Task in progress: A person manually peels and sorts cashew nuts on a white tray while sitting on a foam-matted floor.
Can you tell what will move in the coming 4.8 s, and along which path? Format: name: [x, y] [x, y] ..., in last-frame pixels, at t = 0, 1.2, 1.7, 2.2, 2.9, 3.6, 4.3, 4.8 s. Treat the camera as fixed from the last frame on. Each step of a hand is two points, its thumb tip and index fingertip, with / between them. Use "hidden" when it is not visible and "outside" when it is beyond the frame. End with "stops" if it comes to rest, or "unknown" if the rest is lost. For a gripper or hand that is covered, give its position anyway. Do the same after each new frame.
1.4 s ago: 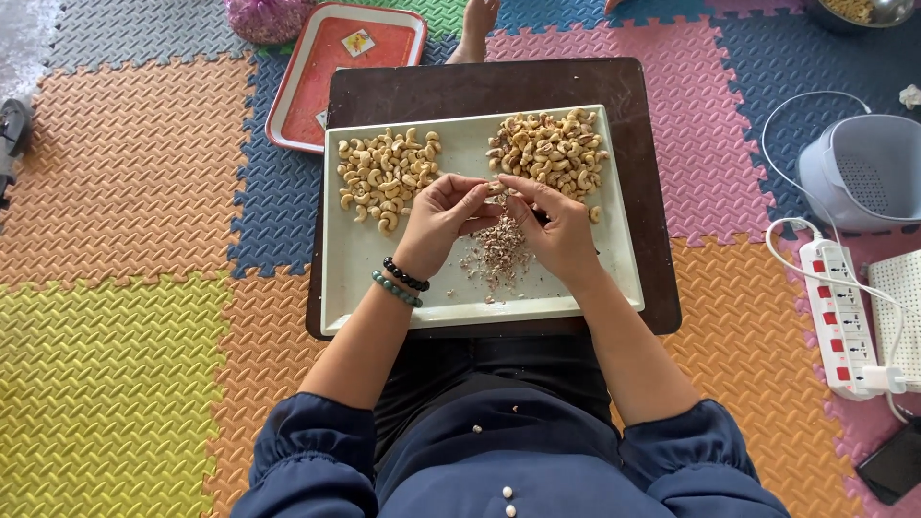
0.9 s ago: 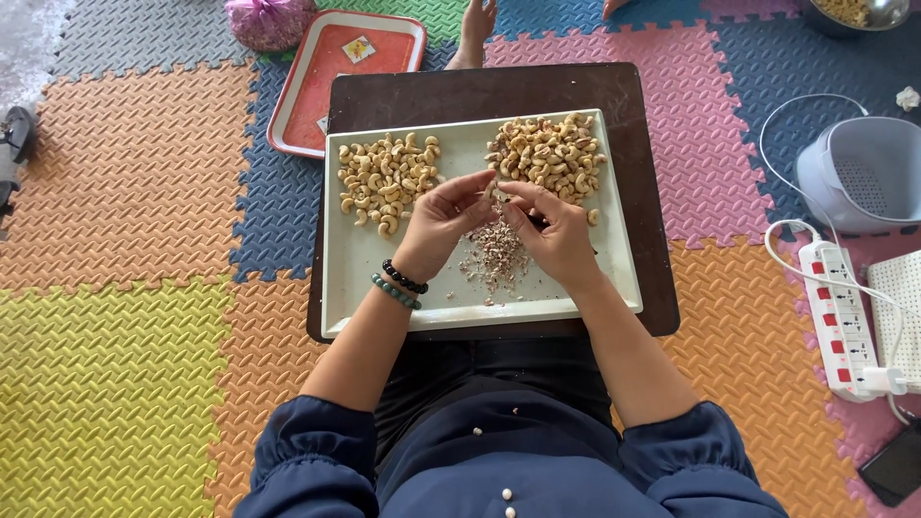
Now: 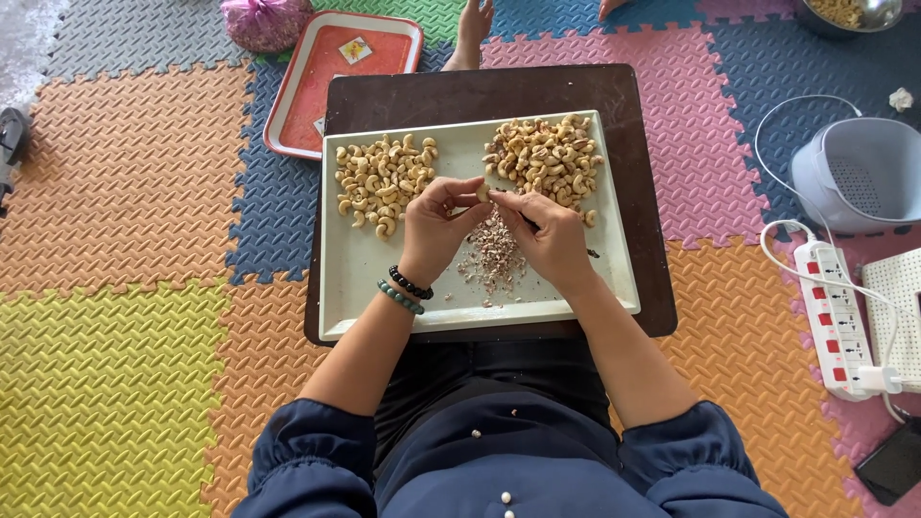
small black peeling knife: [538, 222] [535, 224] [535, 223] [534, 216] [547, 216] [541, 218] [546, 214] [564, 207]
left hand: [493, 208]/[479, 180] [483, 206]/[477, 177] [480, 199]/[475, 176] [479, 199]/[478, 173] [480, 197]/[485, 192] [464, 191]/[483, 183] [467, 196]/[455, 168] [468, 169]/[471, 155]
right hand: [495, 209]/[490, 198] [495, 207]/[491, 197] [493, 205]/[487, 197] [493, 205]/[492, 178] [494, 203]/[489, 191] [500, 202]/[494, 185] [511, 192]/[506, 178] [537, 177]/[534, 162]

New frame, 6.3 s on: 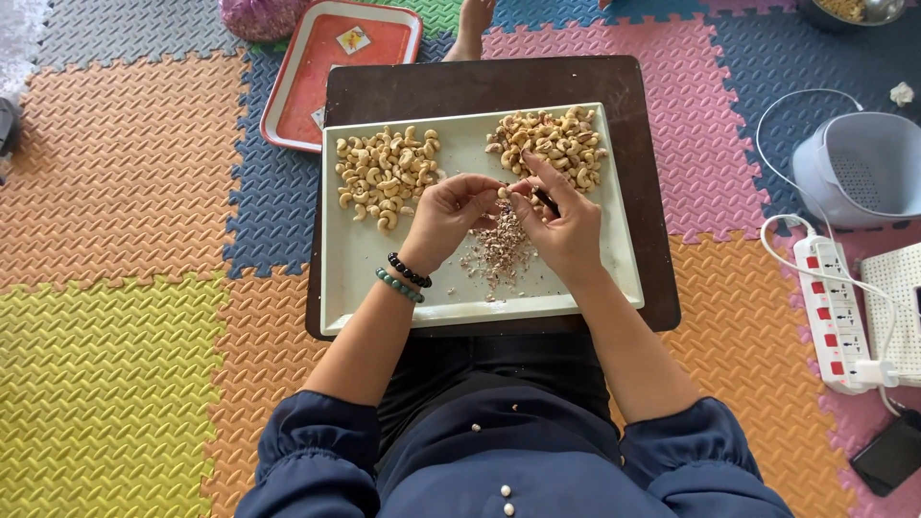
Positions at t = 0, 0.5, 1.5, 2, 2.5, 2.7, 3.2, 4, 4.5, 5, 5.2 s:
cashew nut: [504, 193] [512, 190] [491, 182] [490, 186] [491, 190] [482, 180] [492, 183] stops
left hand: [491, 193]/[494, 184] [494, 191]/[501, 180] [479, 183]/[485, 170] [479, 182]/[487, 174] [479, 182]/[491, 179] [474, 176]/[484, 163] [492, 192]/[489, 169] stops
right hand: [512, 197]/[526, 155] [505, 204]/[524, 151] [513, 193]/[506, 169] [504, 197]/[497, 182] [509, 194]/[496, 183] [519, 188]/[513, 166] [508, 193]/[503, 179] stops

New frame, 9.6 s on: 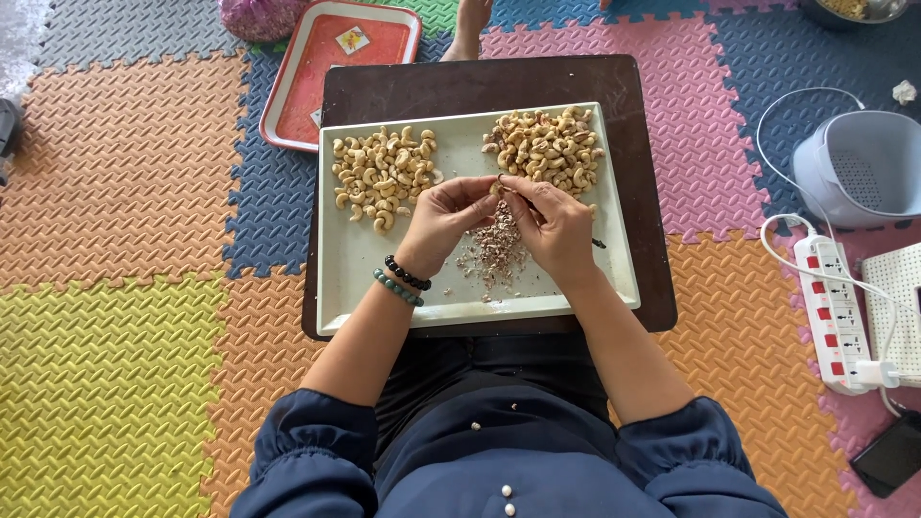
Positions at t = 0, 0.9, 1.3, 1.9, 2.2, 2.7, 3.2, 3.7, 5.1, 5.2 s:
small black peeling knife: [548, 214] [551, 213] [548, 212] [557, 211] [566, 203] [555, 209] [545, 206] [539, 212] [547, 212] [547, 212]
cashew nut: hidden hidden hidden hidden hidden [506, 191] [493, 191] [484, 182] [494, 186] [493, 185]
left hand: [496, 198]/[494, 179] [496, 196]/[496, 182] [493, 192]/[493, 173] [496, 197]/[489, 174] [479, 181]/[474, 163] [487, 192]/[485, 184] [485, 191]/[493, 174] [488, 195]/[480, 162] [492, 198]/[488, 170] [494, 200]/[488, 170]
right hand: [504, 198]/[501, 184] [506, 195]/[502, 185] [511, 192]/[506, 179] [523, 183]/[514, 173] [542, 173]/[539, 151] [510, 202]/[505, 154] [502, 195]/[519, 148] [495, 198]/[494, 181] [510, 195]/[503, 180] [507, 198]/[500, 179]

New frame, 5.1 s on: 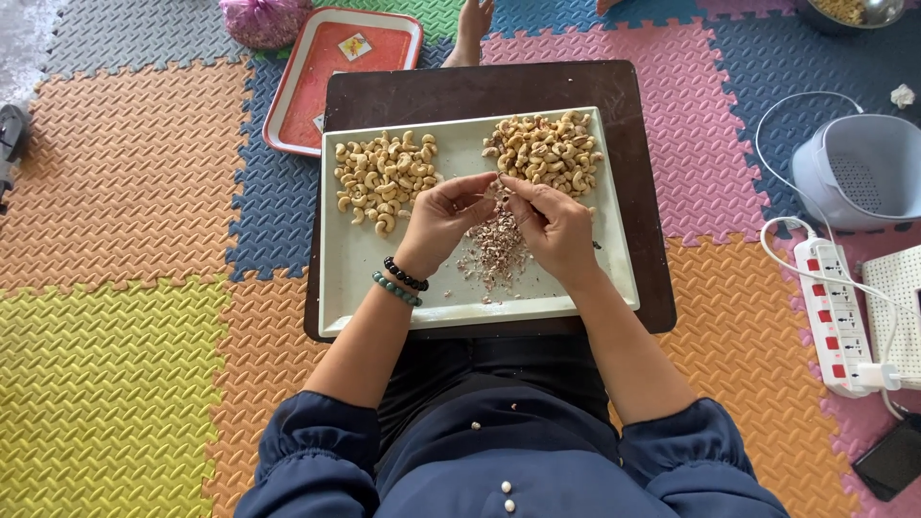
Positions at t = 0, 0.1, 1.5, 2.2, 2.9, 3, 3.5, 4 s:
left hand: [491, 202]/[488, 175] [494, 204]/[487, 174] [493, 204]/[485, 182] [485, 194]/[488, 194] [486, 191]/[487, 189] [487, 192]/[487, 190] [480, 190]/[483, 175] [491, 207]/[482, 175]

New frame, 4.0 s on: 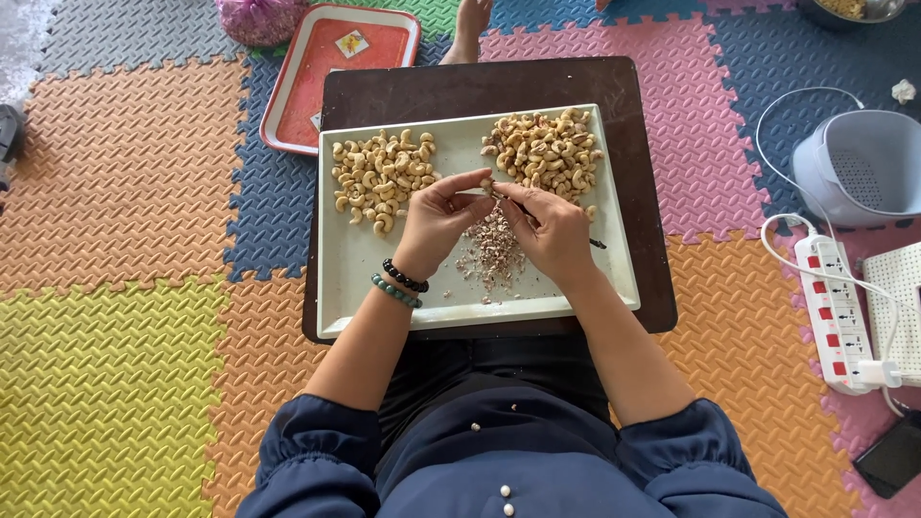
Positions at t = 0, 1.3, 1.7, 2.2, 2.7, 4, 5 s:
right hand: [499, 204]/[494, 190] [495, 206]/[494, 190] [502, 202]/[496, 194] [512, 196]/[505, 180] [504, 204]/[495, 192] [498, 204]/[499, 188] [517, 189]/[508, 175]

